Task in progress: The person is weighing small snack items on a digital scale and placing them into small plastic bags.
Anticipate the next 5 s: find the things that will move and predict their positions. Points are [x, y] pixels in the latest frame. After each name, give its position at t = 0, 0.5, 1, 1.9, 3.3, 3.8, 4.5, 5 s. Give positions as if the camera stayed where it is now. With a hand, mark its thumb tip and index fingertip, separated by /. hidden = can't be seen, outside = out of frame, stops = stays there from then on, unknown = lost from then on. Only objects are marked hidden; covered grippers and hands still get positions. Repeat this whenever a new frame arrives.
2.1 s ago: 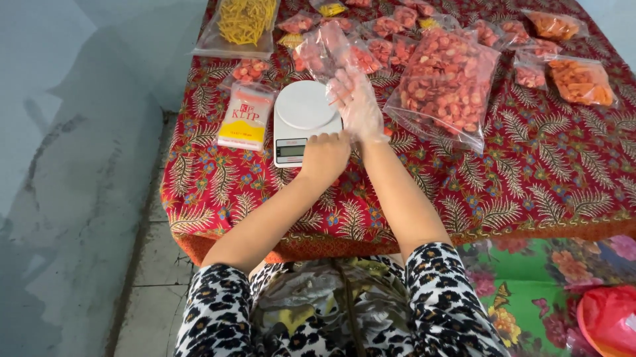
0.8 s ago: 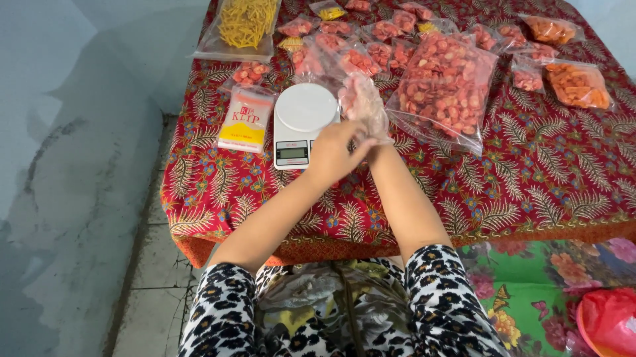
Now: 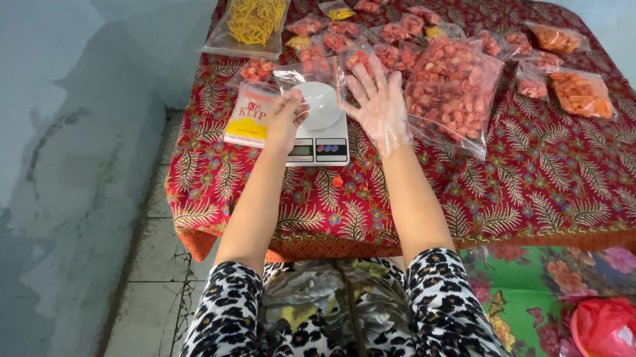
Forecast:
small clear zip bag: [308, 85] [315, 92] [313, 93] [318, 101] [319, 103] [317, 105] [312, 108] [307, 105]
left hand: [297, 98]/[297, 93] [301, 98]/[291, 89] [325, 112]/[323, 98] [314, 108]/[307, 101] [321, 116]/[316, 109] [327, 117]/[322, 111] [315, 110]/[307, 107] [305, 112]/[297, 105]
right hand: [397, 72]/[370, 56] [349, 89]/[348, 88] [331, 97]/[331, 98] [369, 80]/[356, 93] [322, 109]/[322, 112] [323, 107]/[322, 114] [311, 126]/[312, 97] [324, 116]/[315, 117]

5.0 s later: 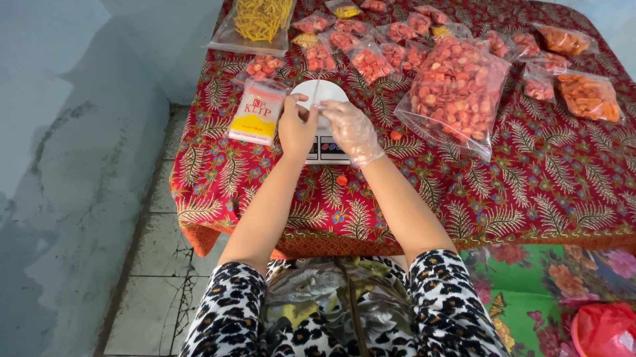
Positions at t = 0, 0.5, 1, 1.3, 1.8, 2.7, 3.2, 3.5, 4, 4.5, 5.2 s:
small clear zip bag: [315, 102] [321, 101] [323, 96] [323, 98] [317, 94] [325, 117] stops
left hand: [312, 109]/[305, 102] [324, 118]/[316, 101] [319, 100]/[298, 90] [312, 100]/[312, 97] [295, 93]/[288, 86] [335, 132]/[328, 99] [337, 130]/[327, 99] [337, 129]/[327, 100] [336, 129]/[327, 102] stops
right hand: [331, 114]/[323, 114] [336, 105]/[330, 102] [331, 111]/[340, 78] [338, 111]/[339, 82] [345, 114]/[351, 104] [411, 129]/[412, 131] [423, 127]/[423, 110] [410, 104]/[412, 100] [415, 103]/[418, 102] [421, 102]/[418, 97] [416, 104]/[416, 104]

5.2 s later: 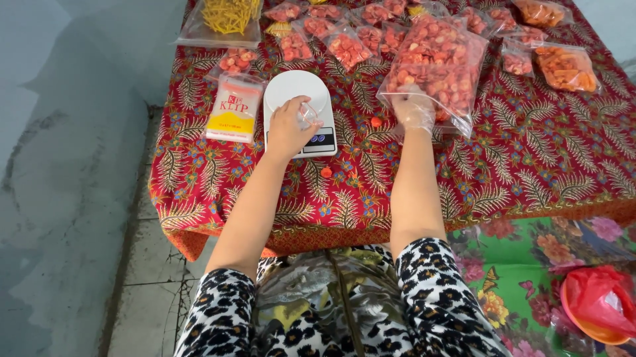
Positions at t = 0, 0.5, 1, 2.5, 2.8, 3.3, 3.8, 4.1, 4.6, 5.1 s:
small clear zip bag: [306, 116] [306, 117] [307, 117] [312, 117] [311, 117] [313, 117] [314, 118] [314, 113] [324, 130] [314, 135]
pinch of red snack pieces: hidden hidden [404, 96] [329, 113] [329, 110] hidden hidden hidden hidden [295, 137]
left hand: [316, 126]/[308, 100] [317, 127]/[308, 101] [317, 127]/[308, 102] [328, 132]/[311, 97] [326, 130]/[308, 98] [326, 135]/[312, 100] [327, 133]/[312, 100] [326, 131]/[310, 98] [360, 166]/[338, 121] [360, 161]/[343, 144]
right hand: [395, 94]/[395, 94] [398, 90]/[403, 96] [403, 97]/[407, 105] [322, 121]/[316, 106] [330, 107]/[326, 90] [340, 97]/[331, 83] [319, 116]/[322, 90] [324, 110]/[322, 97] [338, 89]/[340, 74] [360, 83]/[378, 62]

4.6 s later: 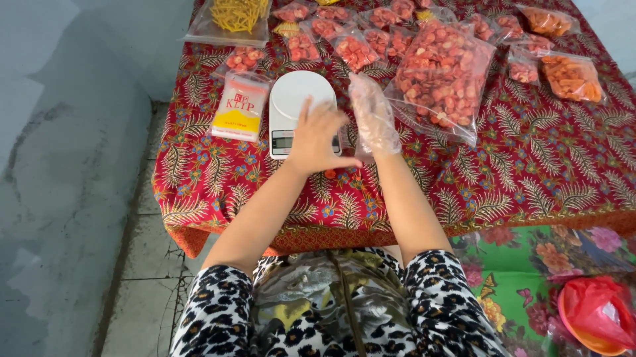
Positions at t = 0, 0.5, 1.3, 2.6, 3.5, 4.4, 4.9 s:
small clear zip bag: [332, 129] [321, 133] [319, 132] [325, 130] [332, 130] [333, 122] [335, 123]
left hand: [366, 166]/[346, 121] [366, 161]/[349, 143] [364, 150]/[359, 150] [327, 123]/[322, 115] [344, 157]/[330, 109] [344, 142]/[329, 109] [347, 143]/[332, 112]
right hand: [348, 88]/[350, 73] [370, 82]/[388, 62] [360, 82]/[356, 79] [369, 115]/[386, 86] [410, 123]/[415, 100] [403, 101]/[395, 91] [408, 95]/[407, 97]

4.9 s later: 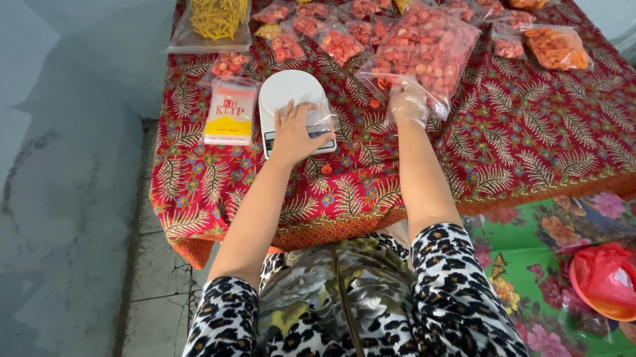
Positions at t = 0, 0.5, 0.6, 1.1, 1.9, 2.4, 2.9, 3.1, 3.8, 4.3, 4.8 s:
pinch of red snack pieces: hidden [387, 89] [388, 88] [393, 84] [378, 97] hidden hidden hidden hidden hidden hidden
right hand: [391, 85]/[390, 86] [379, 89]/[382, 84] [379, 91]/[385, 84] [385, 85]/[387, 84] [374, 98]/[379, 92] [338, 114]/[336, 117] [376, 104]/[400, 91] [393, 102]/[408, 96] [401, 89]/[403, 92] [387, 98]/[396, 97] [385, 95]/[397, 98]

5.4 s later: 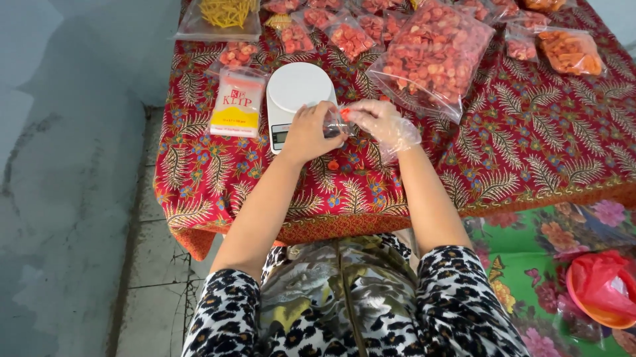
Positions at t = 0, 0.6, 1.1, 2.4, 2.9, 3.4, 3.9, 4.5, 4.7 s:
right hand: [350, 114]/[347, 114] [346, 119]/[344, 121] [383, 92]/[386, 101] [373, 107]/[383, 92] [382, 105]/[393, 99] [391, 109]/[393, 86] [390, 96]/[404, 70] [386, 98]/[408, 81] [382, 102]/[405, 90]

